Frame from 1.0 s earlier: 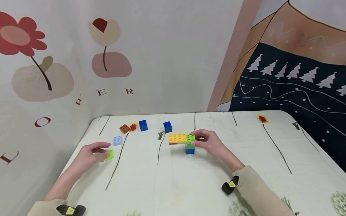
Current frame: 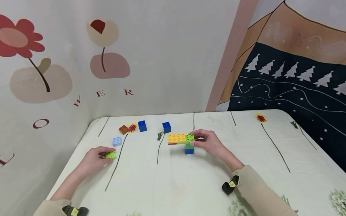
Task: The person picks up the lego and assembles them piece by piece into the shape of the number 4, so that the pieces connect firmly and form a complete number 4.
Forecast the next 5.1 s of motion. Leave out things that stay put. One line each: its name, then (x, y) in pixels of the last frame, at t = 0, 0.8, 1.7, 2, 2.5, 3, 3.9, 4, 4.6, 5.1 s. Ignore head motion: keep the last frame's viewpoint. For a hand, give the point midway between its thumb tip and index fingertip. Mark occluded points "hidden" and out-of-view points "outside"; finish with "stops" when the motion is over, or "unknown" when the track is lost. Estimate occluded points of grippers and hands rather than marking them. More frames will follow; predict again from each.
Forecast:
lime green lego brick: (111, 155) (119, 148) (145, 142) (152, 135) (170, 129) (184, 133) (190, 137) stops
left hand: (108, 156) (116, 149) (142, 142) (149, 136) (167, 130) (181, 134) (187, 138) stops

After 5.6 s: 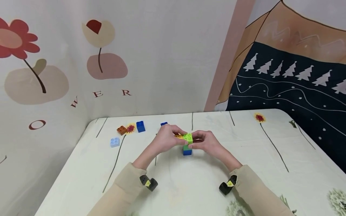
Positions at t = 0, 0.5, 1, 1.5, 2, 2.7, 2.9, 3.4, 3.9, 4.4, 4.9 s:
dark blue lego brick: (164, 124) (164, 124) (164, 124) (164, 124) (164, 124) (164, 124) (164, 124) (165, 128) (164, 129) (162, 127) (173, 128)
left hand: (183, 139) (183, 140) (183, 140) (174, 137) (147, 124) (155, 126) (158, 126) (160, 126) (158, 128) (157, 126) (169, 127)

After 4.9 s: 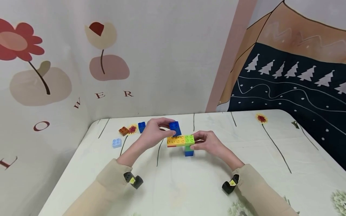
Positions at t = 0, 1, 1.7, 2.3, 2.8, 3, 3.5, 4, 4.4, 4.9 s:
dark blue lego brick: (175, 128) (190, 134) stops
left hand: (171, 128) (185, 134) (185, 133) (186, 133) (186, 133) (185, 133) (185, 134) (159, 122) (140, 121) (139, 124)

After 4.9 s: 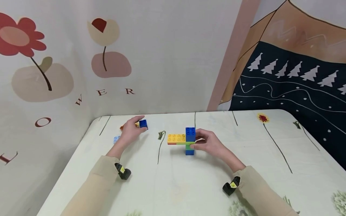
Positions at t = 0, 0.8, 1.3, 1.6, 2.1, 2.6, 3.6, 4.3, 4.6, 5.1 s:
dark blue lego brick: (143, 124) (144, 125) (151, 128) (157, 129) (165, 133) (169, 134) stops
left hand: (140, 122) (139, 123) (146, 126) (152, 128) (161, 132) (165, 134) (168, 134) stops

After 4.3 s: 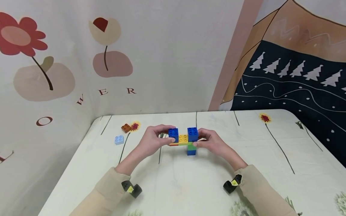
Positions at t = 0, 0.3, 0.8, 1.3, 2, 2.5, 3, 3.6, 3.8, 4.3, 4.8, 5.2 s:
light blue lego brick: (119, 140) (119, 140) (119, 140) (119, 140) (119, 140) (119, 140) (119, 140) (122, 138) (124, 136) (134, 133) (151, 130) (165, 123)
left hand: (171, 134) (171, 135) (171, 134) (151, 135) (111, 136) (113, 140) (113, 140) (116, 138) (118, 136) (127, 133) (143, 131) (158, 124)

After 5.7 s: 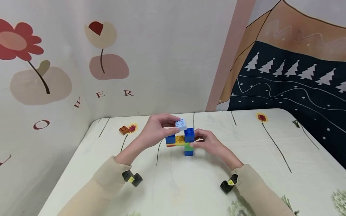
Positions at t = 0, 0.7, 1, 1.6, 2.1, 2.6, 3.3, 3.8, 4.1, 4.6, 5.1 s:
light blue lego brick: (181, 125) (188, 129) stops
left hand: (175, 125) (182, 130) (183, 130) (184, 132) (184, 131) (159, 121) (124, 122) (116, 123) (119, 125) (121, 127) (119, 129)

